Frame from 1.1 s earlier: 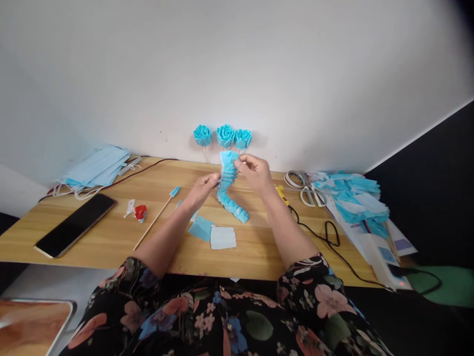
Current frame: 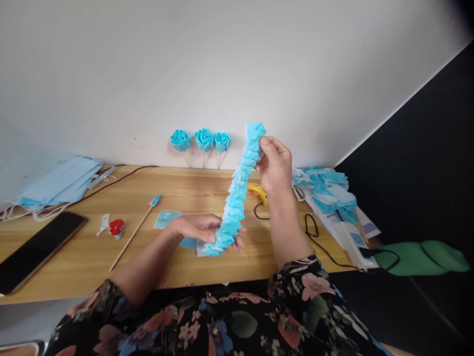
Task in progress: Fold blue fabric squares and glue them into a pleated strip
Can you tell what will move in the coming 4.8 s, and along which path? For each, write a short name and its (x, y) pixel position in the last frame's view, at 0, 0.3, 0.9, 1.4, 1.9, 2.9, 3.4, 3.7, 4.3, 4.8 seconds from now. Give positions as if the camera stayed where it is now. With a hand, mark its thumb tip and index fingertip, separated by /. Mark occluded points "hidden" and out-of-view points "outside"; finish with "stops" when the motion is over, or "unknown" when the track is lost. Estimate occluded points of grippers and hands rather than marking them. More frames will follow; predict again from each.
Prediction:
pleated blue fabric strip: (238, 190) (275, 154) (269, 162) (254, 169) (236, 175) (216, 173) (224, 173) (215, 159) (220, 156) (213, 151)
left hand: (218, 237)/(245, 237) (203, 201)/(206, 193) (191, 253)/(200, 240) (170, 223)/(177, 209) (238, 150)/(233, 145) (210, 141)/(204, 150) (221, 151)/(212, 159) (207, 139)/(199, 153) (215, 147)/(215, 139) (208, 145)/(204, 134)
right hand: (265, 133)/(257, 146) (296, 134)/(293, 144) (292, 140)/(287, 149) (277, 143)/(271, 154) (252, 146)/(246, 156) (223, 158)/(213, 157) (226, 154)/(228, 169) (225, 155)/(211, 152) (220, 165)/(216, 144) (221, 162)/(217, 142)

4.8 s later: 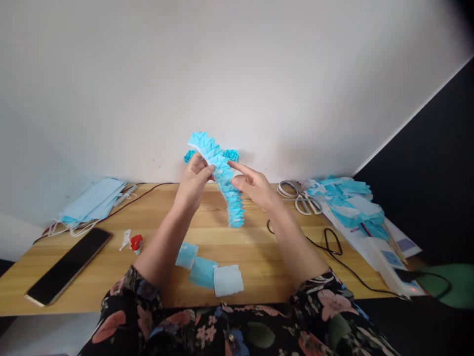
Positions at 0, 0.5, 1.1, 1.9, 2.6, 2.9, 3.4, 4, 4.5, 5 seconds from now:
pleated blue fabric strip: (221, 170) (228, 174) (218, 162) (214, 159) (213, 160) (215, 162) (211, 161) (207, 158) (207, 164) (209, 167)
left hand: (217, 165)/(213, 156) (225, 172)/(221, 153) (214, 159)/(209, 152) (215, 162)/(206, 151) (219, 167)/(208, 142) (232, 177)/(218, 143) (226, 174)/(212, 140) (219, 167)/(207, 138) (229, 179)/(215, 143) (235, 184)/(227, 146)
right hand: (230, 180)/(225, 161) (231, 181)/(228, 160) (229, 180)/(227, 161) (230, 179)/(230, 157) (232, 177)/(229, 158) (231, 178)/(230, 158) (232, 177)/(229, 157) (231, 177)/(230, 158) (239, 168)/(231, 157) (235, 172)/(229, 158)

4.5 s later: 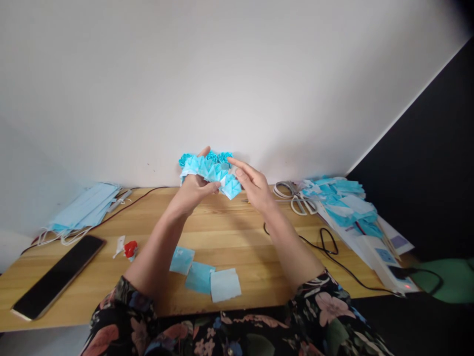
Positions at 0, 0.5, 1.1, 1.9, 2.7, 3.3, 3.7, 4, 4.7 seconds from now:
left hand: (224, 182)/(209, 146) (230, 187)/(220, 149) (225, 180)/(213, 146) (221, 181)/(206, 145) (227, 188)/(216, 148) (230, 193)/(224, 153) (227, 187)/(217, 149) (225, 185)/(215, 148) (226, 188)/(221, 153)
right hand: (233, 171)/(225, 160) (229, 175)/(224, 160) (226, 182)/(225, 157) (228, 180)/(226, 157) (236, 171)/(229, 157) (228, 185)/(223, 162) (233, 181)/(227, 159) (229, 186)/(222, 163) (232, 178)/(228, 161)

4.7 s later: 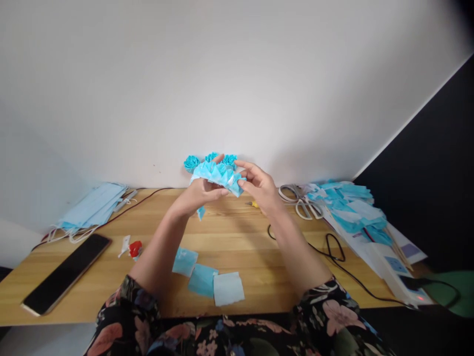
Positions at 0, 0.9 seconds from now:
pleated blue fabric strip: (207, 171) (207, 219)
left hand: (230, 191)/(226, 156) (188, 188)/(193, 183)
right hand: (236, 181)/(232, 164) (240, 235)/(228, 224)

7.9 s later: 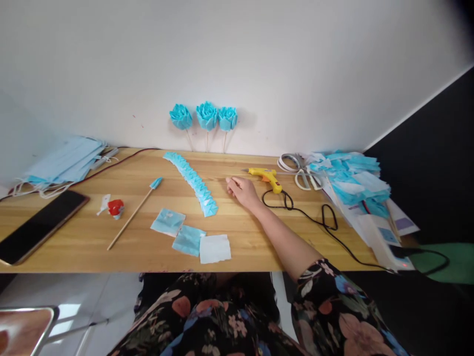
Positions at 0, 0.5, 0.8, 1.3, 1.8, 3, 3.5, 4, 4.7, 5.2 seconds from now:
pleated blue fabric strip: (193, 179) (193, 179) (193, 179) (193, 179) (193, 179) (193, 179) (196, 186) (195, 190) (195, 193) (198, 195)
right hand: (226, 178)/(229, 192) (226, 179)/(229, 192) (226, 179)/(229, 192) (226, 178)/(229, 191) (225, 177)/(228, 190) (198, 172)/(202, 173) (198, 183)/(191, 167) (203, 157)/(196, 156) (192, 153)/(189, 145) (190, 156)/(191, 162)

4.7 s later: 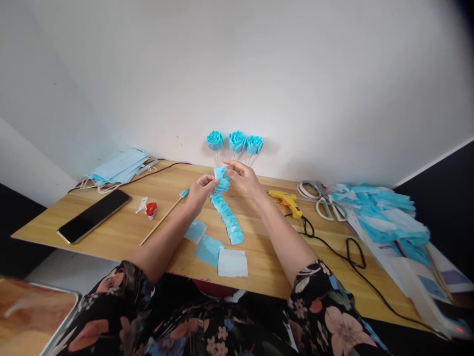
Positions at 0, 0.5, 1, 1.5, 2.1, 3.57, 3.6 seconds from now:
right hand: (225, 171)/(221, 164) (223, 174)/(221, 178) (223, 175)/(219, 164) (232, 163)/(227, 155) (234, 160)/(236, 174) (264, 156)/(261, 143) (264, 156)/(261, 143)

